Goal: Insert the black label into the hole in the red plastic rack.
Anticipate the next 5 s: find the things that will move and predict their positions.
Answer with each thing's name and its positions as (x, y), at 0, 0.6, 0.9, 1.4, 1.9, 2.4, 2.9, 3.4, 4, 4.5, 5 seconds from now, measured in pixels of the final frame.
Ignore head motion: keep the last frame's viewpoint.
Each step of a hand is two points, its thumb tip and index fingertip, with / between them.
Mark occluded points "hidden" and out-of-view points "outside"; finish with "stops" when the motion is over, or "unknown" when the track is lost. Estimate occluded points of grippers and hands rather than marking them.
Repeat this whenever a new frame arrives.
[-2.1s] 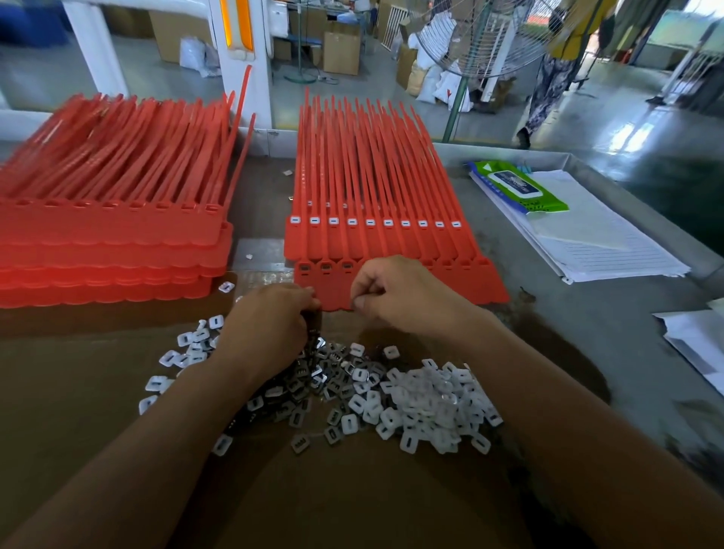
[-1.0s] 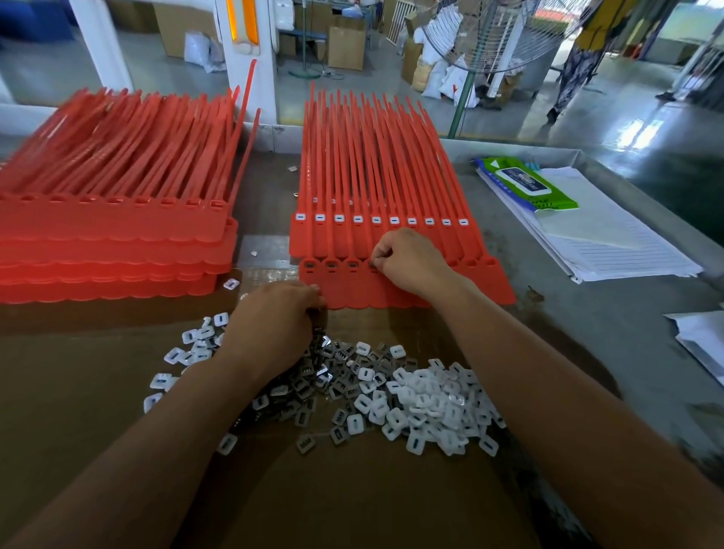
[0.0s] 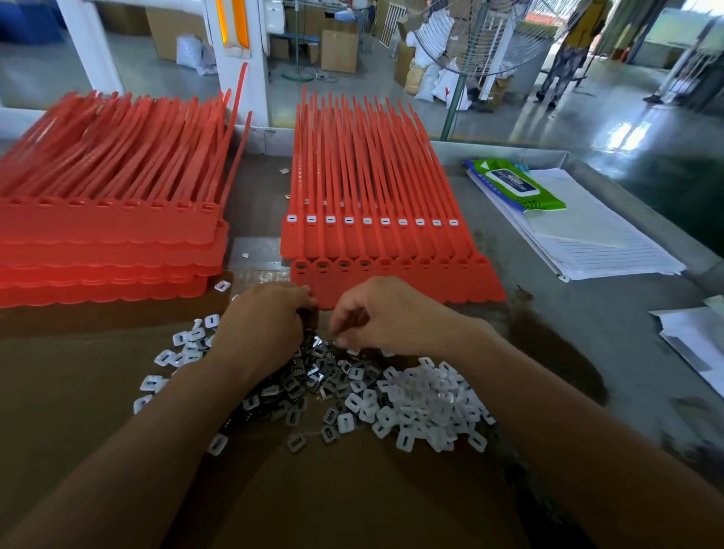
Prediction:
small black metal label: hidden (337, 331) (374, 279) (397, 262) (388, 257) (383, 263) stops
right hand: (331, 342)/(323, 332) (333, 335)/(332, 332) (372, 279)/(365, 278) (398, 251)/(394, 256) (390, 251)/(381, 250) (384, 262)/(375, 258) (383, 261)/(377, 257) (329, 333)/(320, 326) (322, 333)/(312, 335) (327, 330)/(320, 335) (340, 322)/(325, 324)

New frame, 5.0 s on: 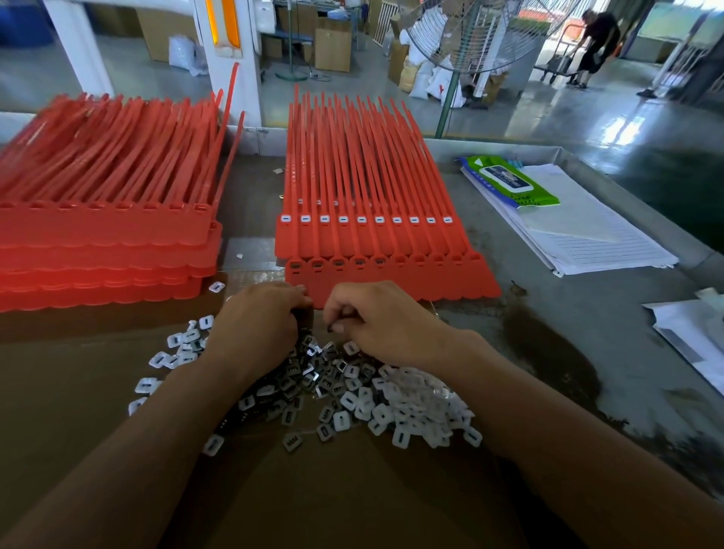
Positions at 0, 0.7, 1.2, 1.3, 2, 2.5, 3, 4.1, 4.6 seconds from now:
small black metal label: (330, 327) (402, 258) stops
small black metal label: hidden hidden hidden hidden hidden hidden (325, 352) (394, 292) (431, 249)
right hand: (335, 321)/(321, 323) (405, 251)/(396, 256) (399, 254)/(392, 261) (398, 254)/(393, 261) (396, 254)/(394, 256) (335, 331)/(327, 326) (322, 351)/(313, 343) (388, 292)/(381, 292) (429, 250)/(426, 253)

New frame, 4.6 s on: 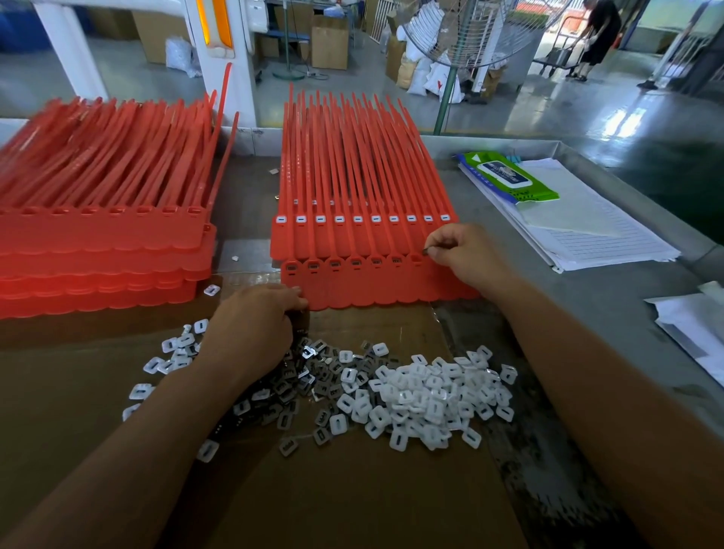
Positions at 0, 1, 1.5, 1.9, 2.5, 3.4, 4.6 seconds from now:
small black metal label: (427, 249) (416, 259) stops
small black metal label: hidden hidden hidden hidden (367, 362) (376, 342) (435, 260)
right hand: (426, 250)/(422, 253) (413, 256)/(410, 254) (412, 253)/(411, 250) (358, 316)/(355, 315) (363, 364)/(360, 358) (378, 341)/(368, 340) (432, 260)/(428, 259)

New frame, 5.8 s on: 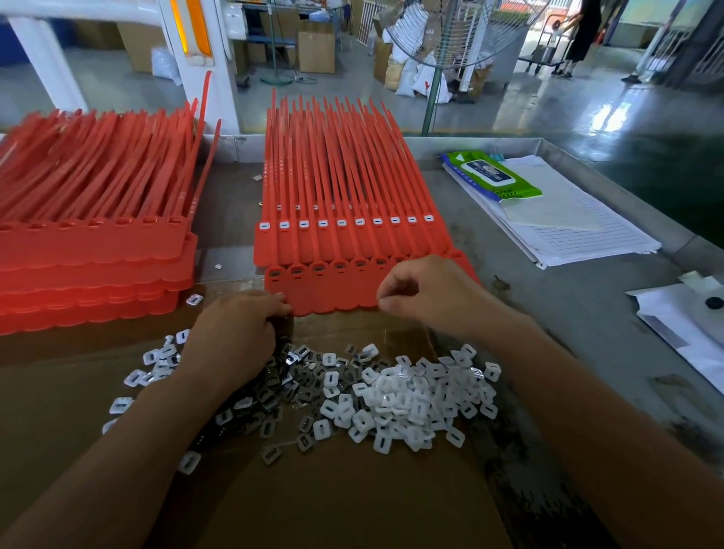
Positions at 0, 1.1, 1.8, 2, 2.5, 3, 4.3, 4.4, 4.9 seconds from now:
small black metal label: hidden (368, 333) (441, 245) (438, 254) stops
small black metal label: hidden hidden hidden hidden hidden hidden (352, 353) (353, 351) (404, 276)
right hand: (373, 302)/(373, 303) (362, 334)/(356, 331) (440, 242)/(434, 244) (436, 249)/(430, 251) (435, 258)/(428, 257) (435, 254)/(431, 252) (345, 345)/(346, 341) (346, 341)/(351, 338) (396, 276)/(395, 277)

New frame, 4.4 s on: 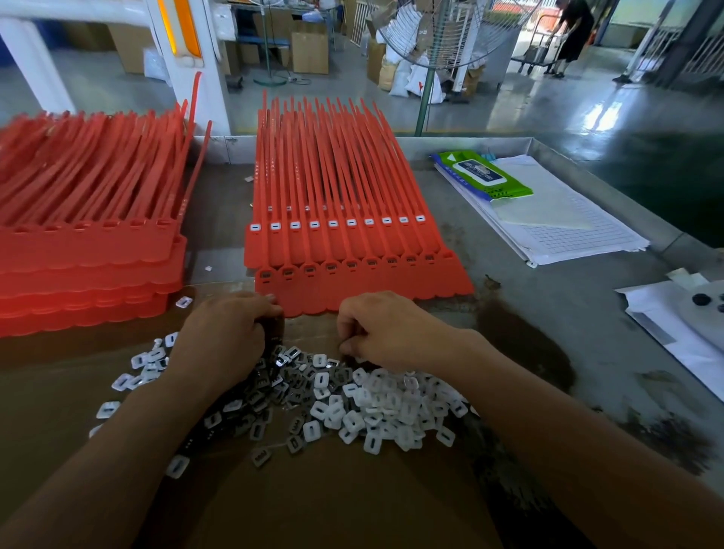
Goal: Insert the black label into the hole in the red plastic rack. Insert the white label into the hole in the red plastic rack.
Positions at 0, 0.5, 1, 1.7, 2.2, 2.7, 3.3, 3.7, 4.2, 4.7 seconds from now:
small black metal label: (342, 353) (392, 277) (450, 243) (445, 256) stops
small white plastic label: hidden hidden hidden hidden hidden hidden hidden (395, 363) (359, 304) (277, 268)
right hand: (337, 343)/(341, 339) (387, 277)/(385, 278) (449, 238)/(443, 243) (446, 251)/(442, 257) (445, 254)/(444, 249) (455, 241)/(452, 234) (386, 357)/(370, 350) (389, 359)/(389, 356) (353, 303)/(350, 302) (279, 259)/(273, 265)

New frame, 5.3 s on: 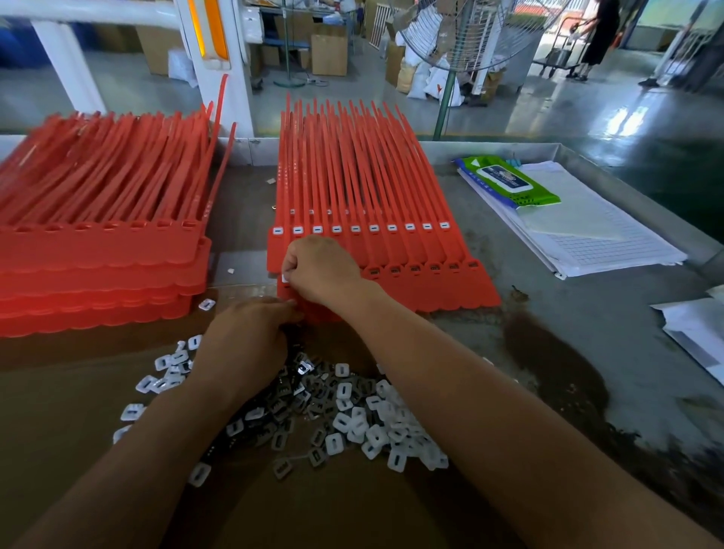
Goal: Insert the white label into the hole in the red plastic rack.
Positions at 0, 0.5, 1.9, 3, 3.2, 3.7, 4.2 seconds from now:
small white plastic label: hidden hidden hidden (411, 353) (400, 326) (342, 297) (310, 271)
right hand: (287, 262)/(288, 262) (284, 272)/(290, 258) (400, 387)/(393, 374) (405, 352)/(398, 355) (389, 325)/(382, 325) (336, 295)/(330, 293) (310, 263)/(304, 265)

